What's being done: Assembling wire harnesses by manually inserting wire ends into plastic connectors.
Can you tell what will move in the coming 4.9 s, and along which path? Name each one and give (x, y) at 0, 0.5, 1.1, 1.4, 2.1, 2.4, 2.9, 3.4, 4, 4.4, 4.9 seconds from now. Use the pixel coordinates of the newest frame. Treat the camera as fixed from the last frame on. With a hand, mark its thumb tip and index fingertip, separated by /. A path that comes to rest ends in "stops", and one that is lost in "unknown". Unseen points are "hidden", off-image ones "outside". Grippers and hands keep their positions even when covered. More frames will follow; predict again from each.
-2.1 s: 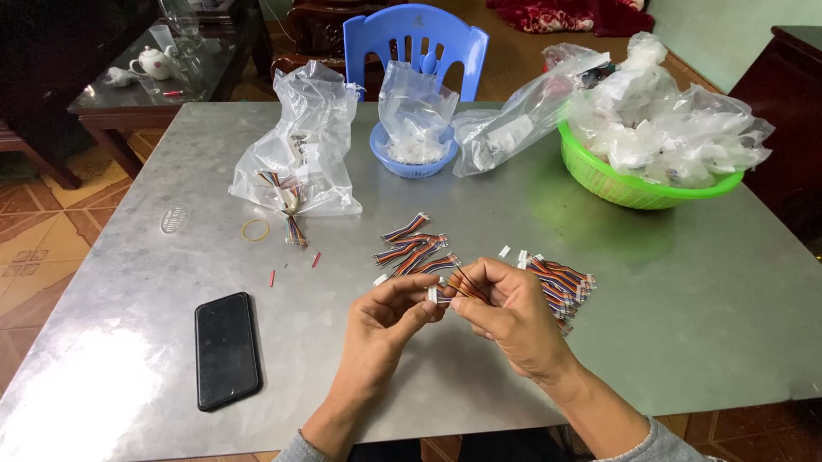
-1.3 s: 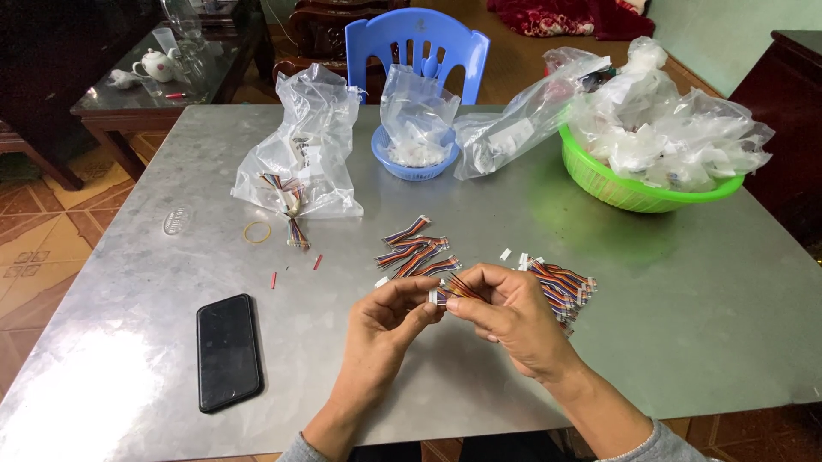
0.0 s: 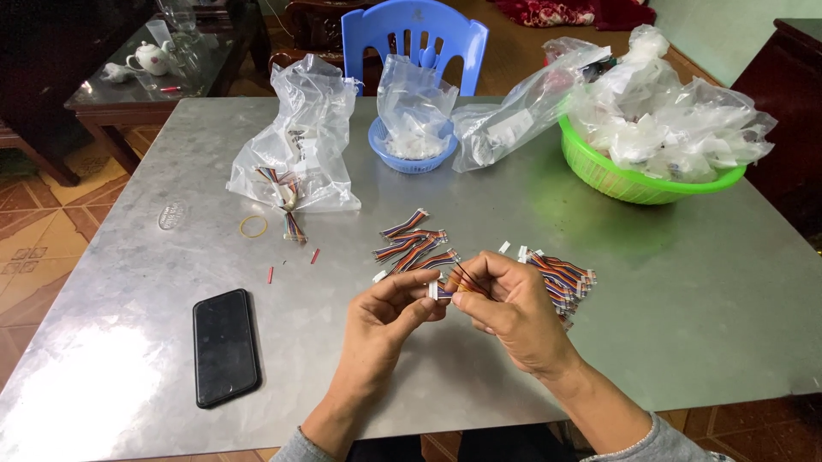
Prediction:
left hand: (432, 302)/(437, 277) (435, 301)/(439, 276) (432, 300)/(436, 277) (432, 294)/(434, 295) (432, 301)/(435, 278) (433, 301)/(438, 278) (433, 300)/(437, 277) (433, 301)/(436, 283) (436, 303)/(439, 281) stops
right hand: (455, 297)/(461, 297) (453, 294)/(461, 297) (448, 296)/(448, 299) (439, 302)/(449, 308) (452, 297)/(465, 302) (453, 297)/(467, 301) (451, 295)/(463, 300) (444, 298)/(452, 304) (456, 295)/(466, 299) (456, 294)/(470, 300) (450, 291)/(455, 299)

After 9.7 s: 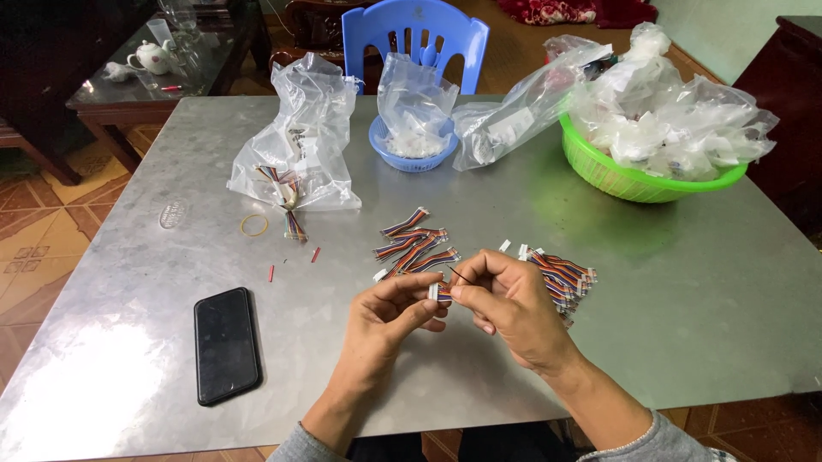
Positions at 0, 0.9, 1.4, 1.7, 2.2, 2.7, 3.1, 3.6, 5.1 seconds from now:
multicolored wire harness with white connector: (447, 293) (444, 294) (447, 294) (448, 294) (445, 294) (450, 292) (457, 279) (507, 264) hidden
multicolored ribbon wire bundle: hidden hidden hidden hidden hidden hidden (434, 287) (434, 287) (440, 268)
left hand: (437, 304)/(441, 279) (430, 298)/(437, 285) (432, 297)/(440, 281) (432, 296)/(440, 279) (432, 296)/(441, 278) (428, 295)/(440, 275) (416, 302)/(422, 271) (411, 311)/(408, 282) (432, 310)/(424, 305)
right hand: (454, 291)/(460, 296) (445, 293)/(455, 301) (456, 292)/(465, 300) (457, 292)/(468, 301) (451, 292)/(459, 297) (446, 295)/(455, 304) (460, 286)/(464, 292) (487, 271)/(488, 271) (451, 289)/(456, 293)

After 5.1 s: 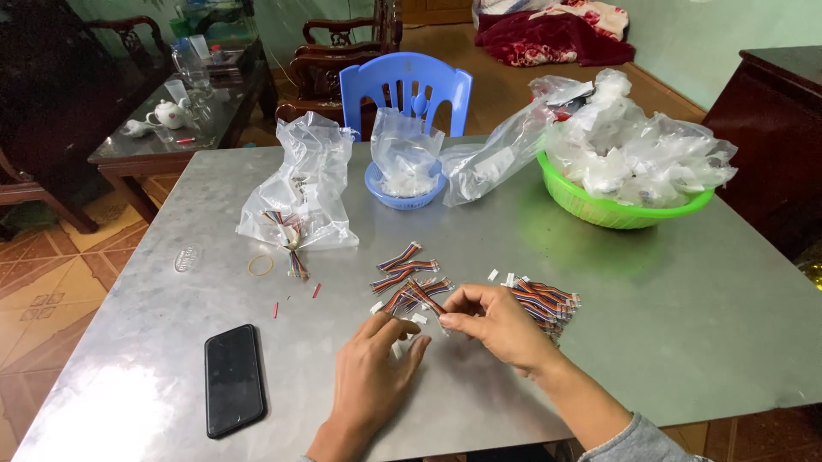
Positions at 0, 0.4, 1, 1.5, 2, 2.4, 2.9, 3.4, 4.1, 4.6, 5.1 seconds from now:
multicolored ribbon wire bundle: (429, 300) (431, 313) (445, 318) (438, 315) (452, 310) (470, 309) (454, 302) (445, 314) (452, 312) stops
left hand: (424, 341)/(416, 336) (436, 335)/(433, 337) (440, 341)/(439, 345) (428, 331)/(433, 338) (432, 335)/(437, 328) (402, 380)/(395, 383) (425, 324)/(418, 316) (426, 321)/(427, 313) (419, 321)/(421, 296) (423, 325)/(425, 299) (424, 327)/(426, 300)
right hand: (440, 320)/(445, 323) (429, 328)/(435, 334) (430, 327)/(436, 335) (431, 320)/(444, 328) (441, 308)/(438, 305) (450, 297)/(456, 301) (442, 315)/(451, 319) (433, 329)/(436, 323) (434, 323)/(436, 319) (435, 329)/(437, 324) (435, 330)/(437, 324)

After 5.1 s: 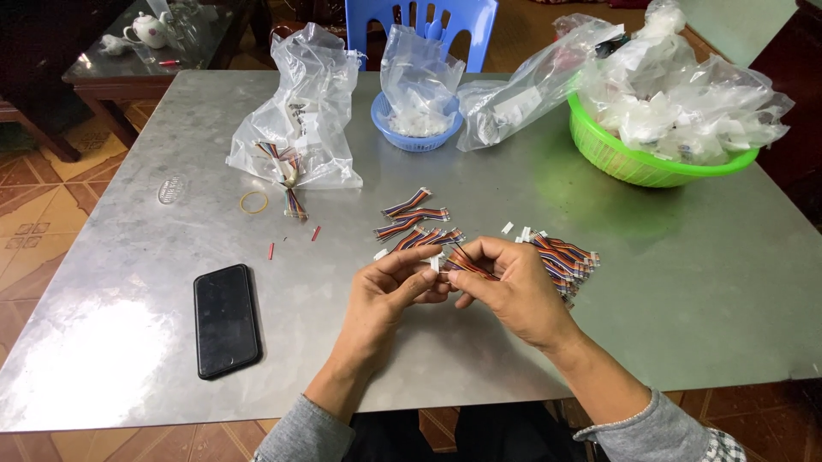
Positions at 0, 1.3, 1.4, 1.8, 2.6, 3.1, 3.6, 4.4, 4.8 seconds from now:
left hand: (434, 274)/(436, 247) (437, 278)/(441, 255) (438, 276)/(442, 255) (438, 277)/(442, 254) (433, 279)/(437, 254) (434, 271)/(436, 257) (435, 269)/(440, 268) (438, 277)/(440, 255) (437, 277)/(440, 257)
right hand: (445, 279)/(447, 272) (457, 275)/(458, 277) (458, 275)/(460, 278) (457, 276)/(459, 279) (443, 278)/(448, 275) (444, 277)/(447, 271) (450, 275)/(455, 276) (452, 272)/(463, 279) (450, 272)/(457, 279)

